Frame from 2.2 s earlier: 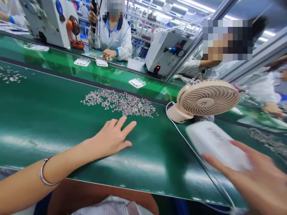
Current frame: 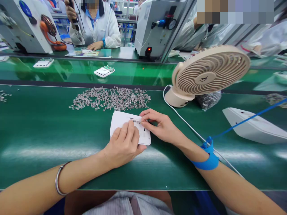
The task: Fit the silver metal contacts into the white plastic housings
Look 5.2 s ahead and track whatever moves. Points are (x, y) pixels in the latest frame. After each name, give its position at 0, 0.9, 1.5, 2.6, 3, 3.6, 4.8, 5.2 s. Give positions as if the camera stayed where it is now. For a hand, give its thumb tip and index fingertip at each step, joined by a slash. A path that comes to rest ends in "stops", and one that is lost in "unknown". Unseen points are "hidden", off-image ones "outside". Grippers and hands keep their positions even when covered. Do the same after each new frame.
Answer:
white plastic housing: (129, 127) (129, 126) (130, 126) (129, 127) (130, 127) (129, 127) (36, 120) (36, 120)
white plastic housing: (254, 125) (254, 125) (254, 125) (254, 125) (254, 125) (254, 125) (215, 136) (135, 139)
left hand: (146, 143)/(136, 128) (145, 144)/(144, 129) (145, 144)/(143, 129) (145, 143)/(142, 129) (145, 143)/(143, 129) (145, 143)/(142, 129) (104, 123)/(96, 108) (127, 164)/(128, 118)
right hand: (143, 121)/(142, 125) (145, 121)/(144, 124) (150, 124)/(140, 123) (149, 127)/(139, 123) (148, 127)/(140, 124) (141, 122)/(139, 119) (207, 145)/(221, 129) (155, 107)/(153, 107)

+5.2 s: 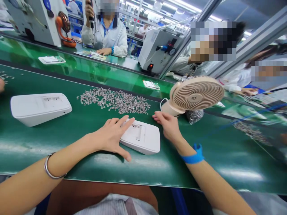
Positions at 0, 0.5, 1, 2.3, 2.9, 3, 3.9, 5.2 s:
white plastic housing: (140, 137) (141, 133) (166, 151) (138, 124) (137, 126) (135, 127) (135, 129) (133, 128)
left hand: (129, 159)/(134, 119) (129, 147)/(134, 123) (136, 151)/(153, 147) (132, 139)/(133, 126) (139, 142)/(137, 129) (141, 143)/(135, 130) (143, 147)/(140, 127) (139, 146)/(137, 131)
right hand: (156, 113)/(154, 113) (148, 113)/(146, 115) (154, 112)/(149, 111) (146, 122)/(143, 125) (144, 123)/(142, 128) (144, 123)/(143, 129) (150, 126)/(143, 128) (143, 128)/(140, 121)

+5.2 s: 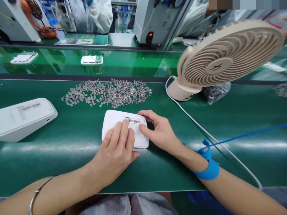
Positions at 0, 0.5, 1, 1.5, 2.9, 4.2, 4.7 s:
white plastic housing: (126, 128) (126, 129) (62, 130) (7, 129) (25, 124) stops
left hand: (137, 147)/(132, 129) (137, 148)/(132, 129) (88, 127)/(73, 126) (57, 100)/(42, 96) (81, 102)/(82, 103) (77, 97)/(79, 100) (75, 96)/(78, 99)
right hand: (140, 125)/(136, 116) (139, 122)/(135, 118) (137, 119)/(135, 117) (137, 122)/(135, 121) (136, 124)/(133, 121) stops

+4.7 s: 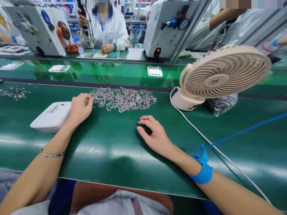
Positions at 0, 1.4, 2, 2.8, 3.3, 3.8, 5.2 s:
white plastic housing: hidden (256, 130) (256, 130) (256, 130) (256, 130) hidden (136, 144)
small silver metal contact: (87, 101) (131, 122) hidden hidden hidden hidden hidden
left hand: (90, 99)/(91, 102) (127, 120)/(128, 122) (134, 132)/(134, 117) (134, 133)/(133, 120) (132, 132)/(132, 119) (132, 132)/(133, 119) (135, 139)/(135, 129)
right hand: (138, 127)/(137, 126) (143, 125)/(137, 126) (144, 124)/(143, 128) (148, 123)/(145, 124) (195, 111)/(193, 112) unknown

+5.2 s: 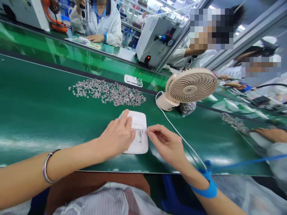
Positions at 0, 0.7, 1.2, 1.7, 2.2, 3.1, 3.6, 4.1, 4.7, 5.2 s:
white plastic housing: (135, 132) (125, 119) (125, 119) (125, 119) (125, 118) (121, 121) (12, 105) outside stops
white plastic housing: hidden hidden (200, 123) (200, 123) (200, 123) (200, 123) (200, 123) (209, 134) (126, 128) (106, 118)
left hand: (131, 129)/(130, 121) (133, 136)/(129, 121) (133, 139)/(130, 119) (133, 134)/(130, 118) (135, 135)/(130, 118) (131, 137)/(122, 116) (73, 105)/(66, 96) (107, 117)/(104, 106) (127, 146)/(135, 123) (126, 141)/(130, 119)
right hand: (149, 132)/(148, 134) (136, 117)/(134, 119) (135, 117)/(132, 118) (137, 121)/(131, 118) (137, 121)/(132, 118) (134, 115)/(133, 110) (185, 121)/(201, 118) (202, 133)/(210, 130) (132, 92)/(131, 90) (115, 84)/(113, 87)

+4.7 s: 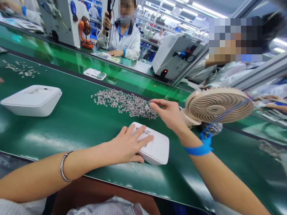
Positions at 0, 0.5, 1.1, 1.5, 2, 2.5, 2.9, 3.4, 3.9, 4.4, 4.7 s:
white plastic housing: (150, 143) (132, 131) (145, 137) (159, 139) (160, 127) (145, 132) (146, 130) (145, 130) stops
left hand: (142, 160)/(152, 137) (141, 155)/(147, 132) (139, 156)/(145, 129) (145, 155)/(147, 127) (157, 160)/(153, 145) (160, 163)/(145, 136) (157, 158)/(144, 137) (155, 156)/(145, 137) (154, 156)/(146, 136) (153, 154)/(146, 136) (152, 154)/(146, 136)
right hand: (151, 104)/(150, 102) (132, 94)/(130, 97) (145, 100)/(144, 101) (169, 119)/(167, 117) (175, 126)/(175, 123) (160, 132)/(154, 134) (154, 132)/(150, 134) (154, 131)/(152, 135) (151, 134)/(149, 137) (150, 134)/(145, 137) (151, 133)/(147, 137)

